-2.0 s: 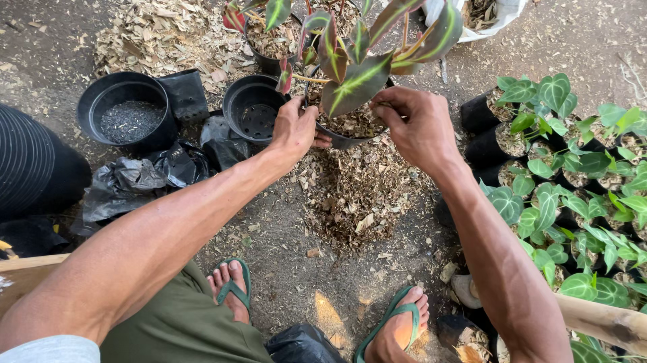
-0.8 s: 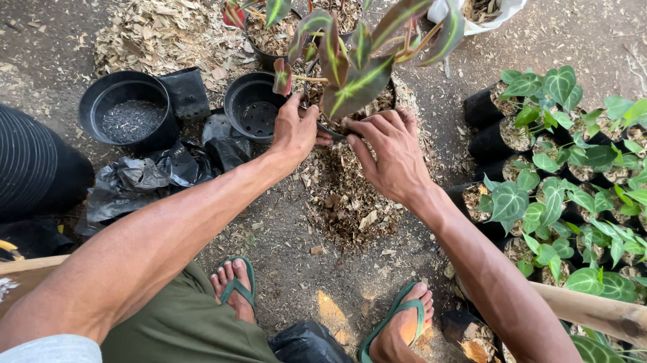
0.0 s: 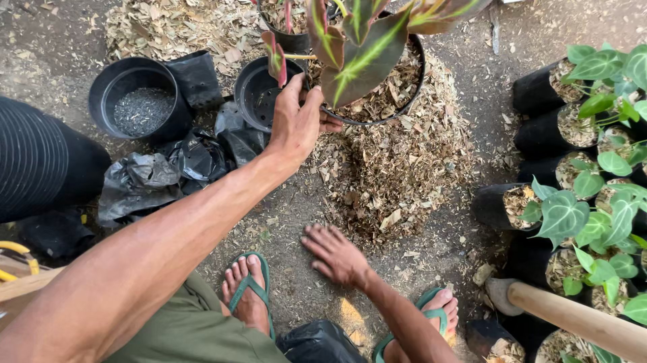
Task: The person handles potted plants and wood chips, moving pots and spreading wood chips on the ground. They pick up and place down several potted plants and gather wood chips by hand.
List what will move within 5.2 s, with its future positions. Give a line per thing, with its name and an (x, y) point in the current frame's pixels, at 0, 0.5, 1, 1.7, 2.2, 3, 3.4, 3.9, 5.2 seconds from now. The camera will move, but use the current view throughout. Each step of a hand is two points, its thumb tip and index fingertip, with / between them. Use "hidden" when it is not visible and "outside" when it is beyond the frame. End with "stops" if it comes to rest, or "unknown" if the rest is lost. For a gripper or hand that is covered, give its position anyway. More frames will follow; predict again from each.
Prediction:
black pot with green and red striped-leaf plant: (368, 73) (369, 73) (377, 86) (400, 129) (390, 136) (392, 160) (386, 164) (385, 159) (378, 133)
pile of brown wood chips: (392, 161) (400, 156) (387, 164) (363, 216) stops
left hand: (318, 89)/(325, 83) (320, 90)/(325, 78) (329, 101)/(321, 82) (375, 150)/(359, 91) (378, 175)/(370, 115) (387, 196)/(370, 95) (375, 200)/(385, 117) (374, 190)/(389, 120) (331, 119)/(337, 129)
right hand: (312, 260)/(304, 235) (299, 203)/(298, 179) (433, 134)/(443, 111) (439, 154)/(425, 160) (430, 163)/(420, 173) (445, 174)/(430, 163) (437, 174)/(423, 162) (436, 172)/(423, 167) (415, 161)/(445, 152)

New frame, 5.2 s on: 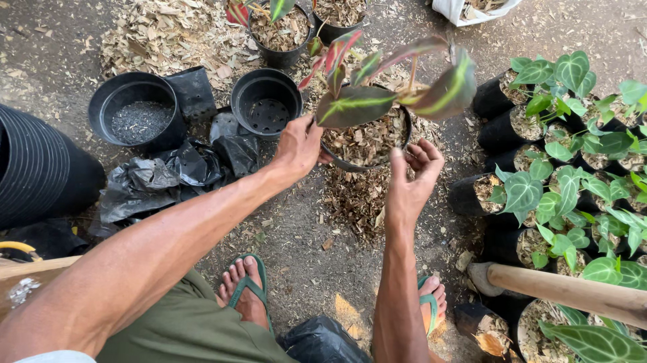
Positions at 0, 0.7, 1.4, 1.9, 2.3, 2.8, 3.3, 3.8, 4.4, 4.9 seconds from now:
black pot with green and red striped-leaf plant: (364, 129) (353, 148) (349, 154) (347, 153) (385, 134) (405, 47) (396, 28) stops
pile of brown wood chips: (364, 187) (364, 187) (364, 187) (364, 187) (364, 187) (364, 187) (364, 187) (364, 187) (375, 67) (369, 113)
left hand: (321, 120)/(326, 131) (317, 117)/(316, 130) (310, 118)/(309, 131) (309, 121)/(309, 130) (310, 208)/(293, 173) (333, 229)/(291, 176) stops
right hand: (397, 152)/(421, 143) (389, 163)/(386, 158) (354, 170)/(367, 150) (371, 172)/(371, 167) (408, 169)/(401, 166) (424, 80)/(419, 85) (415, 53)/(407, 65) (383, 112)/(384, 100) (355, 99)/(381, 63) (341, 137)/(349, 111)

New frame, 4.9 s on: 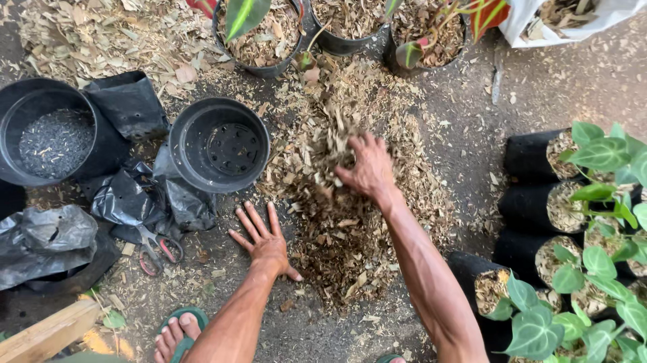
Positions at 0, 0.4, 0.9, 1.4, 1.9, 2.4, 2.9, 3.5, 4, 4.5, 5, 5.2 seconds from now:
pile of brown wood chips: (349, 197) (339, 199) (338, 202) (344, 200) (341, 198) (359, 207) (353, 199) (353, 211) (353, 207) (348, 206) (344, 215) (337, 220)
left hand: (301, 276)/(264, 204) (301, 279)/(264, 219) (298, 283)/(260, 233) (300, 283)/(260, 217) (299, 285)/(263, 230) (297, 282)/(267, 237) (290, 256)/(267, 219) (313, 163)/(289, 133) (319, 145)/(274, 122) (316, 150)/(276, 127) (313, 152)/(279, 122) (316, 148)/(281, 118)
right hand: (330, 168)/(347, 134) (374, 146)/(389, 119) (351, 111)/(378, 79) (314, 115)/(328, 81) (304, 118)/(298, 86) (297, 216)/(288, 191) (308, 237)/(306, 208) (417, 241)/(439, 237) (434, 216)/(458, 218) (407, 145)/(424, 125) (317, 209)/(331, 155) (334, 206)/(348, 176)

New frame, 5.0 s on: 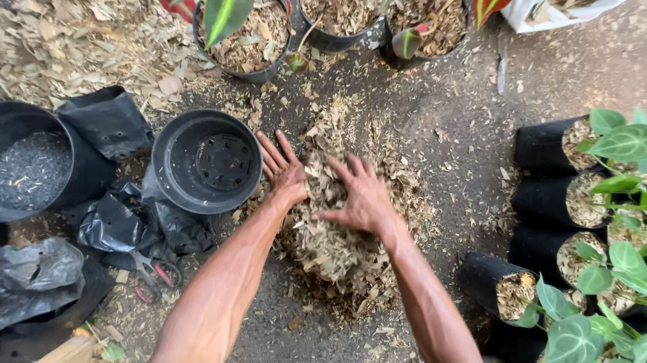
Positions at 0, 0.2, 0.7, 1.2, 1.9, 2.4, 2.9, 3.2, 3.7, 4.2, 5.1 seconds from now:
pile of brown wood chips: (349, 222) (342, 227) (349, 221) (345, 224) (348, 219) (340, 227) (347, 232) (348, 239) (343, 228) (346, 227) (345, 233)
left hand: (312, 157)/(274, 128) (314, 152)/(275, 124) (369, 178)/(348, 157) (306, 177)/(277, 152) (326, 144)/(292, 108) (370, 198)/(352, 168) (351, 212)/(346, 189) (353, 208)/(331, 176) (294, 192)/(256, 172) (295, 197)/(258, 177) (358, 240)/(350, 212)
right hand: (320, 218)/(330, 160) (338, 215)/(350, 181) (341, 237)/(361, 199) (348, 235)/(367, 199) (350, 242)/(366, 203) (353, 244)/(366, 204) (365, 231)/(368, 200) (378, 249)/(416, 212) (402, 183)/(429, 166) (311, 164)/(318, 125) (352, 246)/(356, 216)

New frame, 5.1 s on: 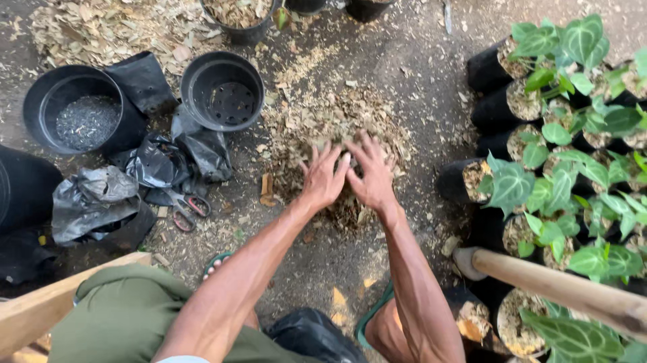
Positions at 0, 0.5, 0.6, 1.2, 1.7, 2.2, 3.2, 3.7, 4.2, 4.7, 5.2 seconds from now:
left hand: (350, 155)/(340, 140) (341, 136)/(323, 112) (327, 148)/(310, 125) (312, 142)/(291, 136) (311, 137)/(293, 134) (304, 142)/(284, 149) (307, 143)/(290, 151) (307, 145)/(289, 153) (303, 143)/(286, 149) (306, 146)/(288, 152) (311, 145)/(293, 152)
right hand: (346, 167)/(346, 141) (366, 199)/(383, 189) (376, 187)/(387, 176) (318, 168)/(317, 162) (325, 155)/(326, 147) (380, 174)/(378, 172) (365, 157)/(363, 153) (360, 127)/(373, 111) (348, 142)/(345, 140) (371, 147)/(371, 144) (378, 186)/(386, 178)

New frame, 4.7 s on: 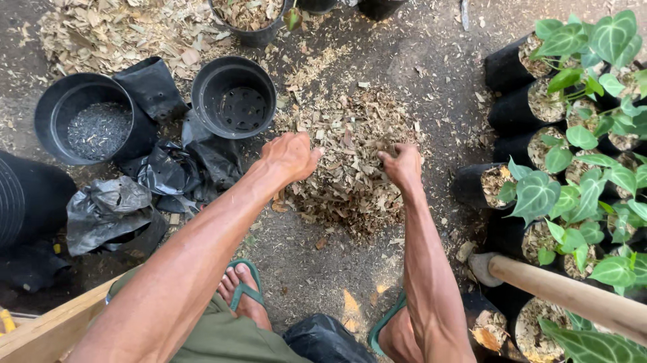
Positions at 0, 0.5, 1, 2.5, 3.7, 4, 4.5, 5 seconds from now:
left hand: (318, 151)/(300, 157) (324, 150)/(305, 158) (331, 152)/(312, 156) (359, 158)/(372, 161) (362, 168)/(373, 180) (367, 166)/(365, 182) (391, 189)/(387, 184) (368, 166)/(386, 189)
right hand: (385, 151)/(384, 148) (391, 190)/(399, 182) (361, 191)/(371, 183) (360, 182)/(360, 179) (363, 190)/(364, 181) (366, 184)/(363, 184) (370, 199)/(382, 170) (368, 188)/(366, 185)

